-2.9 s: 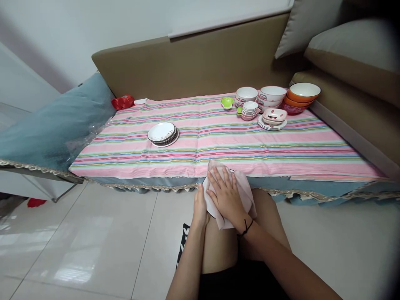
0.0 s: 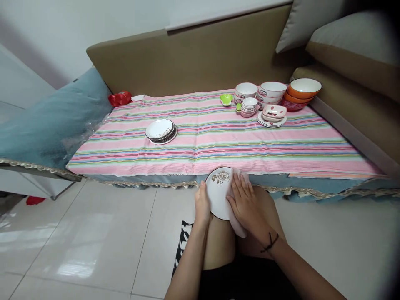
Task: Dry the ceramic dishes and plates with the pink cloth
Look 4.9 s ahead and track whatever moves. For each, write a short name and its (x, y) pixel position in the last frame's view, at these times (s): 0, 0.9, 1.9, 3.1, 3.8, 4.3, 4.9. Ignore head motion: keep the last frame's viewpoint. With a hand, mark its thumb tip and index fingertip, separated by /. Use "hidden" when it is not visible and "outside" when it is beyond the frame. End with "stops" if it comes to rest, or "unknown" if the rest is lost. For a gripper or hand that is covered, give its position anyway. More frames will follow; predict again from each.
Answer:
pink cloth: (238, 203) (236, 207) (247, 224) (250, 200) (231, 199) (233, 201) (226, 203)
left hand: (204, 180)/(213, 179) (201, 177)/(210, 177) (208, 185)/(213, 183) (203, 182)/(203, 193) (204, 181)/(207, 191) (204, 182)/(207, 193) (201, 177)/(203, 188)
right hand: (230, 195)/(232, 176) (226, 215)/(224, 193) (253, 198)/(246, 191) (250, 201)/(243, 196) (214, 214)/(216, 189) (228, 209)/(218, 193) (222, 212)/(210, 199)

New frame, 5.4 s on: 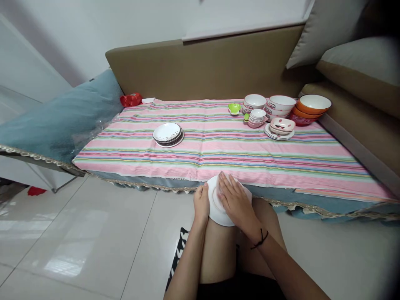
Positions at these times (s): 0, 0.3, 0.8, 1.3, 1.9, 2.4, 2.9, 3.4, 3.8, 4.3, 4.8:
pink cloth: (229, 193) (233, 205) (233, 209) (234, 205) (233, 200) (230, 200) (230, 200) (231, 197) (234, 207) (237, 210) (238, 211)
left hand: (207, 183)/(208, 194) (207, 187)/(211, 191) (206, 186)/(211, 191) (206, 186)/(212, 187) (204, 186)/(211, 188) (205, 187)/(211, 190) (205, 187)/(211, 190) (204, 188)/(210, 188) (204, 186)/(210, 191) (204, 188)/(209, 197) (202, 190)/(209, 197)
right hand: (220, 194)/(217, 178) (224, 214)/(224, 194) (219, 215)/(222, 194) (220, 193)/(215, 178) (217, 191)/(210, 179) (222, 185)/(222, 175) (229, 201)/(225, 186) (210, 195)/(202, 187) (218, 184)/(215, 176) (220, 192)/(220, 188) (212, 177)/(212, 170)

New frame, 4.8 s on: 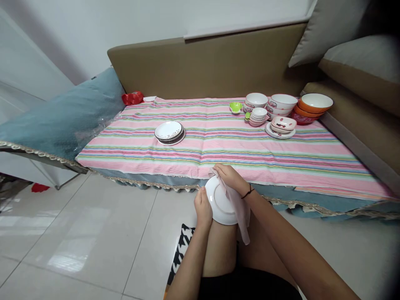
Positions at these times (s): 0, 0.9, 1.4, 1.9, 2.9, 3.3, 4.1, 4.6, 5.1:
pink cloth: (239, 208) (233, 198) (238, 206) (239, 210) (236, 208) (233, 195) (230, 189) (230, 189) (228, 199)
left hand: (204, 187)/(210, 193) (205, 184)/(212, 186) (204, 189)/(210, 197) (203, 189)/(210, 194) (203, 185)/(210, 188) (204, 185)/(210, 191) (199, 182)/(207, 182) (191, 185)/(207, 183) (193, 183)/(209, 185)
right hand: (213, 175)/(213, 167) (215, 188)/(211, 177) (234, 195)/(233, 187) (244, 187)/(242, 192) (228, 180)/(231, 170) (224, 176)/(220, 171) (209, 196)/(200, 190) (206, 184)/(206, 175) (211, 221)/(199, 210)

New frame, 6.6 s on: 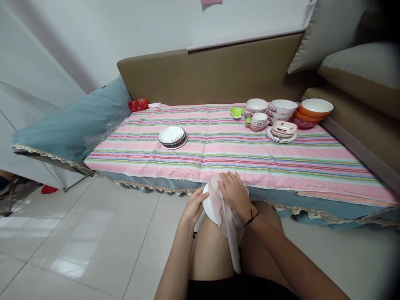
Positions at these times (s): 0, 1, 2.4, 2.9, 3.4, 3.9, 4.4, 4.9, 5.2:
pink cloth: (226, 212) (225, 206) (234, 212) (235, 215) (236, 209) (235, 199) (237, 201) (236, 193) (244, 210)
left hand: (210, 193)/(212, 186) (193, 185)/(208, 190) (208, 184)/(213, 189) (208, 186)/(210, 183) (222, 194)/(220, 181) (218, 193)/(217, 180) (217, 193)/(217, 180) (214, 196)/(215, 182) (211, 195)/(206, 184)
right hand: (220, 182)/(217, 175) (207, 217)/(197, 207) (231, 190)/(233, 177) (230, 187)/(230, 175) (233, 186)/(232, 184) (226, 211)/(227, 195) (231, 185)/(229, 174) (231, 179)/(233, 182) (238, 178)/(233, 186)

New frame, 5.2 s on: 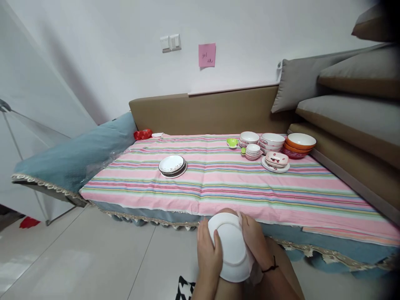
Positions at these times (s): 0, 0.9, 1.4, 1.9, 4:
white ceramic plate with brown floral pattern: (229, 246) (233, 209) (242, 162) (236, 146) (222, 154)
pink cloth: (251, 253) (257, 230) (253, 192) (252, 154) (235, 169)
left hand: (213, 232)/(208, 219) (215, 202)/(208, 196) (227, 156)/(225, 154) (225, 136)/(225, 139) (213, 145)/(212, 146)
right hand: (241, 213)/(237, 222) (255, 206)/(252, 198) (262, 160)/(258, 157) (252, 138)/(248, 137) (237, 153)/(233, 150)

